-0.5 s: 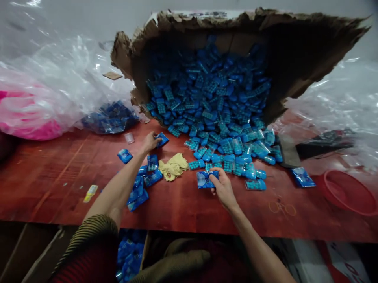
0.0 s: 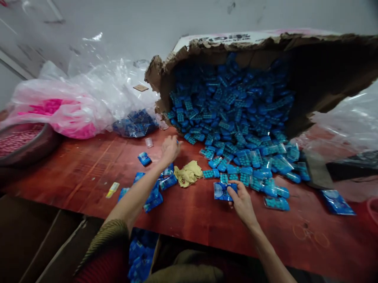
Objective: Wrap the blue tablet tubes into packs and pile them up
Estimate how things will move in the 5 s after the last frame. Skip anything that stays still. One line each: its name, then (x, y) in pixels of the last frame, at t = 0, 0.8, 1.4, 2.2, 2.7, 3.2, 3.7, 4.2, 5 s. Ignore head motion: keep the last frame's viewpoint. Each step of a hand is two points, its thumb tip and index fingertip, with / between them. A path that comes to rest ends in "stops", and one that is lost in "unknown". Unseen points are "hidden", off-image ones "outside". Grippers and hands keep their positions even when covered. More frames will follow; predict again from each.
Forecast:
stack of blue wrapper sleeves: (224, 192) (219, 192) (216, 196) (212, 186) (213, 192) (214, 195) (214, 195) (209, 188) (209, 189)
left hand: (181, 143)/(179, 140) (216, 185)/(217, 190) (213, 187)/(214, 195) (213, 180)/(212, 188) (213, 180)/(212, 189) (215, 185)/(214, 192) (213, 188)/(212, 189) (208, 188)/(208, 175) (194, 169)/(196, 161)
right hand: (228, 187)/(229, 184) (225, 192)/(220, 186) (223, 191)/(218, 189) (225, 183)/(219, 180) (220, 188)/(216, 184) (223, 188)/(219, 186) (224, 195)/(223, 189) (215, 191)/(217, 187) (215, 199)/(210, 191)

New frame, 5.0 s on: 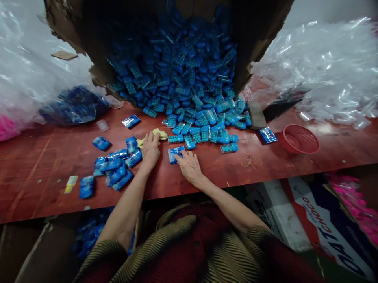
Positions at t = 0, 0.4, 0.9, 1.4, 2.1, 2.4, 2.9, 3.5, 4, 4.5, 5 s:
blue wrapper sleeve: hidden hidden hidden hidden hidden hidden (176, 160) (178, 163) (176, 164) (178, 166) (182, 170)
blue tablet tube: (190, 142) (190, 142) (190, 142) (190, 142) (190, 142) (190, 142) (190, 142) (190, 142) (190, 142) (194, 151) (197, 153)
left hand: (157, 141)/(158, 133) (171, 160)/(170, 150) (150, 144)/(147, 134) (157, 151)/(152, 140) (169, 158)/(164, 147) (172, 160)/(165, 152) (177, 162)/(176, 164) (180, 159)/(178, 166) (173, 162)/(172, 168) (175, 162)/(175, 169) (181, 168)/(180, 171)
right hand: (179, 160)/(175, 156) (183, 160)/(179, 152) (150, 138)/(148, 130) (183, 158)/(180, 151) (179, 155)/(176, 153) (181, 157)/(176, 155) (178, 159)/(178, 161) (181, 158)/(183, 165) (187, 148)/(190, 148) (190, 160)/(189, 153) (190, 166)/(183, 155)

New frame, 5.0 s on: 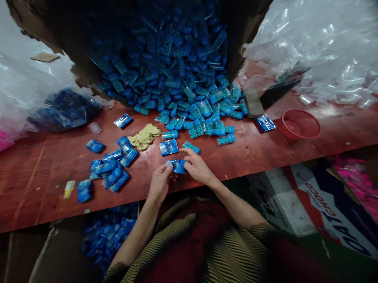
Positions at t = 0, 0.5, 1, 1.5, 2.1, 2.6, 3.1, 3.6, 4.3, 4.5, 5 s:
blue tablet tube: (191, 148) (188, 148) (188, 162) (188, 163) (187, 163) (185, 166) (185, 164) (183, 165) (179, 169) stops
left hand: (175, 165)/(175, 168) (168, 161)/(170, 168) (166, 161)/(170, 167) (166, 163)/(170, 171) (165, 162)/(169, 169) (165, 162)/(169, 168) (164, 162)/(166, 167) (166, 162)/(169, 167) (175, 166)/(177, 160) (177, 171)/(179, 164) (181, 171)/(183, 167)
right hand: (185, 162)/(177, 151) (189, 153)/(187, 145) (189, 167)/(181, 159) (188, 167)/(182, 160) (188, 168)/(181, 159) (188, 172)/(182, 166) (188, 170)/(181, 165) (186, 172)/(181, 163) (182, 177)/(178, 155) (183, 187)/(174, 156) (181, 182)/(172, 159)

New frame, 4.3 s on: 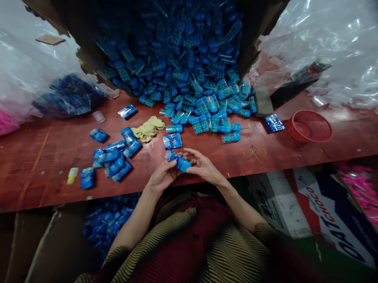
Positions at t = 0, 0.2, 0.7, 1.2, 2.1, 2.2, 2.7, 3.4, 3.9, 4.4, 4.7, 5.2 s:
left hand: (178, 160)/(180, 154) (180, 165)/(182, 158) (184, 166)/(186, 161) (186, 162)/(190, 160) (175, 156)/(179, 157) (175, 156)/(177, 156) (174, 156)/(169, 156) (171, 153)/(169, 153) (178, 157)/(177, 151) (180, 156)/(182, 149) (182, 153)/(185, 149) (181, 156)/(184, 152)
right hand: (185, 171)/(182, 149) (185, 182)/(177, 150) (183, 176)/(175, 153) (186, 171)/(179, 155) (182, 165)/(182, 153) (182, 165)/(181, 154) (181, 168)/(179, 157) (181, 169)/(187, 152) (182, 171)/(184, 149) (182, 172)/(185, 139) (181, 172)/(181, 140) (183, 168)/(182, 143)

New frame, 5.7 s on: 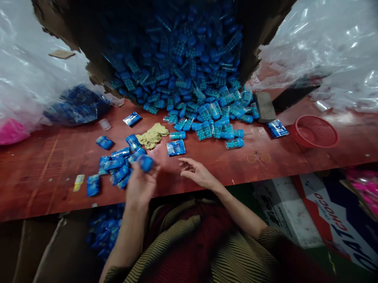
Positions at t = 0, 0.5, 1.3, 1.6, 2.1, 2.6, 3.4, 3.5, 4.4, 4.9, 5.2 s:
blue wrapper sleeve: (142, 160) (88, 157) stops
blue tablet tube: (144, 162) (88, 157) stops
blue wrapper sleeve: hidden hidden hidden hidden hidden hidden hidden hidden hidden (172, 161) (165, 161)
left hand: (134, 162)/(145, 157) (165, 155)/(162, 146) (174, 166)/(170, 154) (174, 166)/(169, 155) (169, 160)/(164, 152) (150, 139)/(149, 132) (169, 164)/(165, 158) (176, 163)/(169, 157) unknown
right hand: (180, 172)/(176, 160) (175, 160)/(172, 148) (180, 160)/(180, 155) (182, 160)/(183, 158) (181, 154)/(181, 147) (152, 138)/(147, 131) (186, 160)/(183, 159) (186, 158)/(184, 157) (180, 152)/(178, 151) (181, 145)/(178, 148) (179, 150)/(178, 143)

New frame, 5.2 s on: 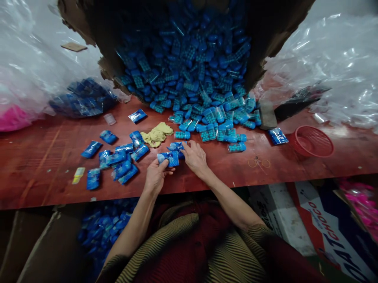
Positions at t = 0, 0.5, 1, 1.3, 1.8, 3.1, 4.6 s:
blue wrapper sleeve: (168, 159) (173, 159) (166, 159) (153, 159) (175, 158) (181, 157) (183, 158)
blue tablet tube: (208, 135) (208, 135) (208, 135) (208, 135) (208, 135) (205, 135) (201, 151)
blue wrapper sleeve: hidden hidden (176, 156) (177, 157) (195, 149) (199, 144) (199, 144)
left hand: (171, 161)/(168, 160) (176, 158)/(174, 159) (169, 158)/(165, 160) (157, 157)/(154, 160) (177, 158)/(175, 158) (178, 158)/(178, 163) (177, 156)/(180, 161)
right hand: (182, 150)/(181, 143) (178, 153)/(177, 155) (181, 151)/(180, 147) (182, 152)/(181, 148) (177, 154)/(178, 159) (201, 139)/(200, 127) (202, 157)/(203, 143)

